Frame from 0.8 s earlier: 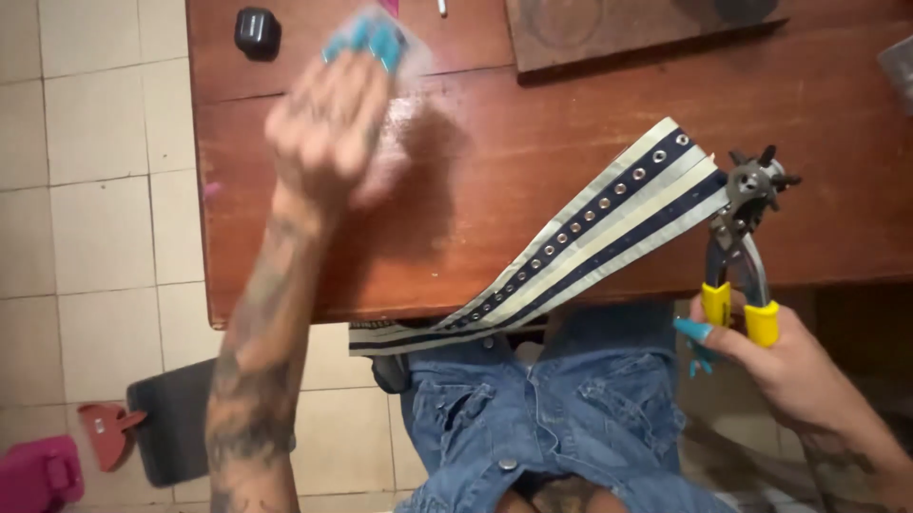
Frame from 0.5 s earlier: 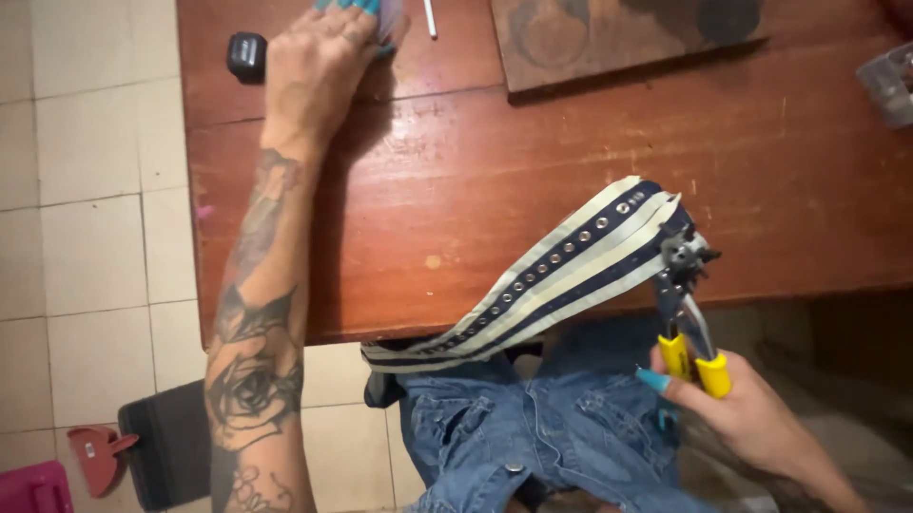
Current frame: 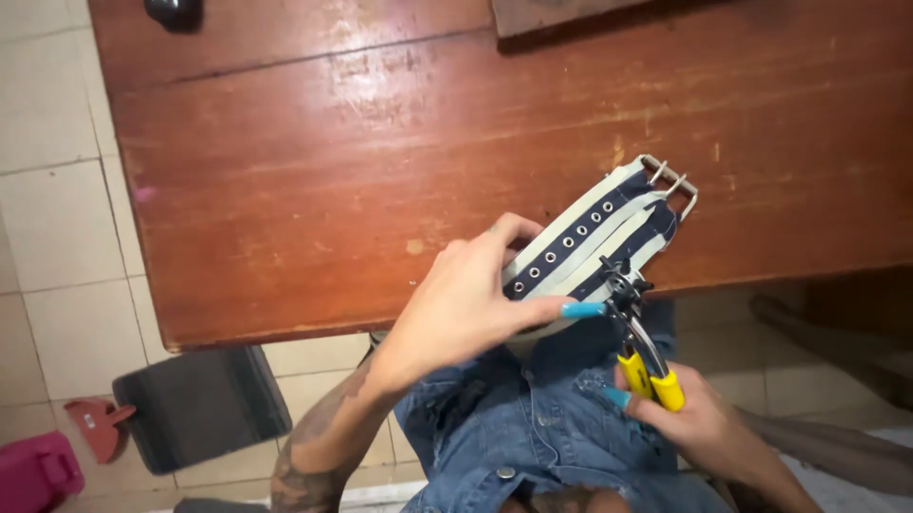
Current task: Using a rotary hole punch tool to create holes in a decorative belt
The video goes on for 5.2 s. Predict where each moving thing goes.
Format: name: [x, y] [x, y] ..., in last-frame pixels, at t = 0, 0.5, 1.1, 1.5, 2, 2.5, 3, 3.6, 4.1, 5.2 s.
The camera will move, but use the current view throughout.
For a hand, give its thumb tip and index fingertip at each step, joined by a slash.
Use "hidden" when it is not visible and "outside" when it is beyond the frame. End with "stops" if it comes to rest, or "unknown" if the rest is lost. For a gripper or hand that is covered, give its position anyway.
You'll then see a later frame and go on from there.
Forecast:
navy and white striped belt: [578, 256] [559, 272] [557, 273] [557, 275] [560, 274] [564, 271] stops
yellow-handled rotary hole punch: [635, 328] [647, 320] [640, 318] [638, 322] [641, 324] [655, 316] [653, 313] [670, 308] [665, 308] [662, 310]
left hand: [567, 307]/[542, 252] [550, 309]/[520, 282] [541, 310]/[525, 281] [547, 314]/[520, 284] [558, 298]/[542, 260] [554, 296]/[542, 260] [554, 296]/[542, 259] [560, 286]/[552, 248] stops
right hand: [630, 403]/[617, 392] [641, 390]/[614, 386] [631, 383]/[610, 379] [609, 380]/[618, 393] [620, 394]/[609, 380] [637, 382]/[619, 373] [627, 372]/[647, 392] [641, 375]/[623, 364] [654, 366]/[626, 360] [631, 366]/[652, 387]

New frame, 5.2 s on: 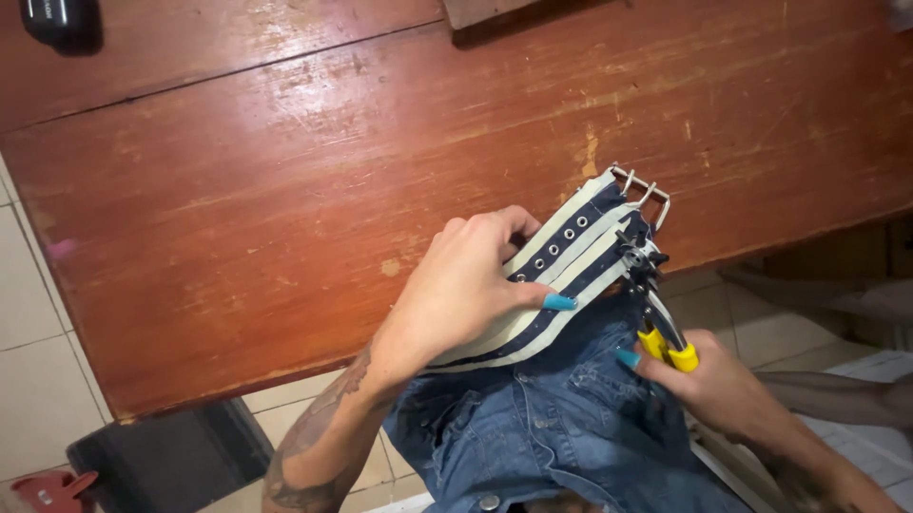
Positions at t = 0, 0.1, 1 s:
navy and white striped belt: [559, 275] [558, 274] outside
yellow-handled rotary hole punch: [651, 299] [652, 296] [857, 63]
left hand: [557, 299]/[541, 256] [557, 299]/[538, 255] outside
right hand: [629, 361]/[652, 379] [636, 364]/[639, 372] [846, 141]/outside

